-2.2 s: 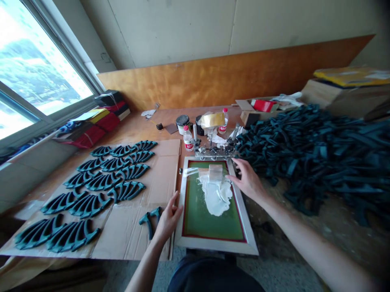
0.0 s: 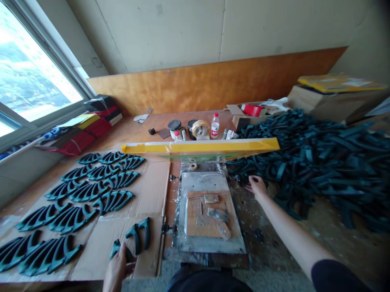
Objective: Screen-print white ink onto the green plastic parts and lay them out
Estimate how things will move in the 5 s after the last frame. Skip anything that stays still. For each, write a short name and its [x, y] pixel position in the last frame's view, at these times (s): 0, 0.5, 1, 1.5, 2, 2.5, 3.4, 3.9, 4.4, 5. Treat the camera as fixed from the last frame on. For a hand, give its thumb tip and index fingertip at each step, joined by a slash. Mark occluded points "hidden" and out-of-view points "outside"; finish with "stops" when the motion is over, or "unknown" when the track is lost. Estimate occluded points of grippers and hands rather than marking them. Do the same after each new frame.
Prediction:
screen-printing frame with green mesh: [202, 152] [202, 152] [203, 210] [201, 211] [201, 211] [206, 174] [206, 152] [206, 152] [204, 205] [202, 211]
small squeegee: hidden hidden [203, 169] [204, 212] [210, 217] [205, 153] [205, 153] [205, 153] [205, 153] [207, 219]
green plastic handle part: hidden [211, 207] hidden hidden hidden [212, 206] [115, 260] [113, 256] stops
left hand: [130, 235]/[134, 245] [142, 187]/[147, 191] [156, 200]/[165, 198] [170, 215]/[170, 206] [170, 214]/[169, 206] [147, 172]/[159, 170] [120, 244]/[129, 254] [139, 201]/[143, 211] [151, 199]/[163, 199] [171, 219]/[170, 209]
right hand: [247, 171]/[250, 175] [222, 203]/[213, 200] unknown

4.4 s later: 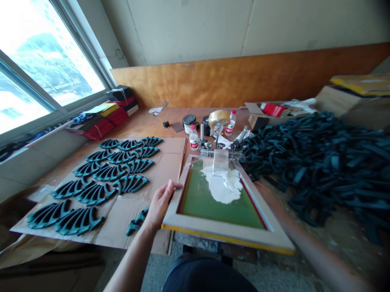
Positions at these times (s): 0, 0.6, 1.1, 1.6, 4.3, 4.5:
screen-printing frame with green mesh: [219, 196] [213, 203] [214, 202] [229, 159] [242, 145] [242, 145]
small squeegee: [221, 161] [223, 210] [217, 194] [223, 145] stops
green plastic handle part: [161, 213] [161, 213] [161, 213] hidden [129, 205] [131, 206]
green plastic handle part: [153, 214] [153, 214] [153, 214] hidden [124, 203] [126, 204]
green plastic handle part: [140, 217] [140, 217] [140, 217] hidden [118, 202] [121, 201]
green plastic handle part: [133, 226] [133, 226] [133, 226] hidden [111, 202] [113, 201]
green plastic handle part: hidden hidden hidden [226, 200] [102, 205] [104, 203]
left hand: [174, 183]/[182, 185] [186, 205]/[183, 197] [185, 204]/[183, 196] [170, 149]/[180, 153] [125, 216]/[124, 205] [125, 214]/[121, 202]
right hand: [247, 188]/[242, 184] [233, 208]/[228, 211] [225, 203]/[221, 201] [242, 177]/[245, 179] unknown

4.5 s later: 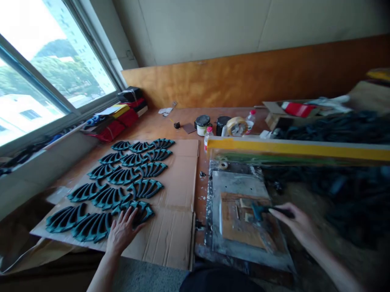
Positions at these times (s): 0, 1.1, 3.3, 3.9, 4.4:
screen-printing frame with green mesh: [286, 156] [260, 187] [279, 155] stops
green plastic handle part: [129, 208] [133, 216] stops
green plastic handle part: [119, 210] [126, 218] stops
green plastic handle part: [267, 211] [250, 214] hidden hidden [266, 227]
white tissue: hidden hidden hidden [304, 132] [292, 220]
left hand: [141, 222]/[136, 209] [200, 176]/[209, 175] unknown
right hand: [272, 209]/[275, 211] [259, 210]/[258, 206] unknown

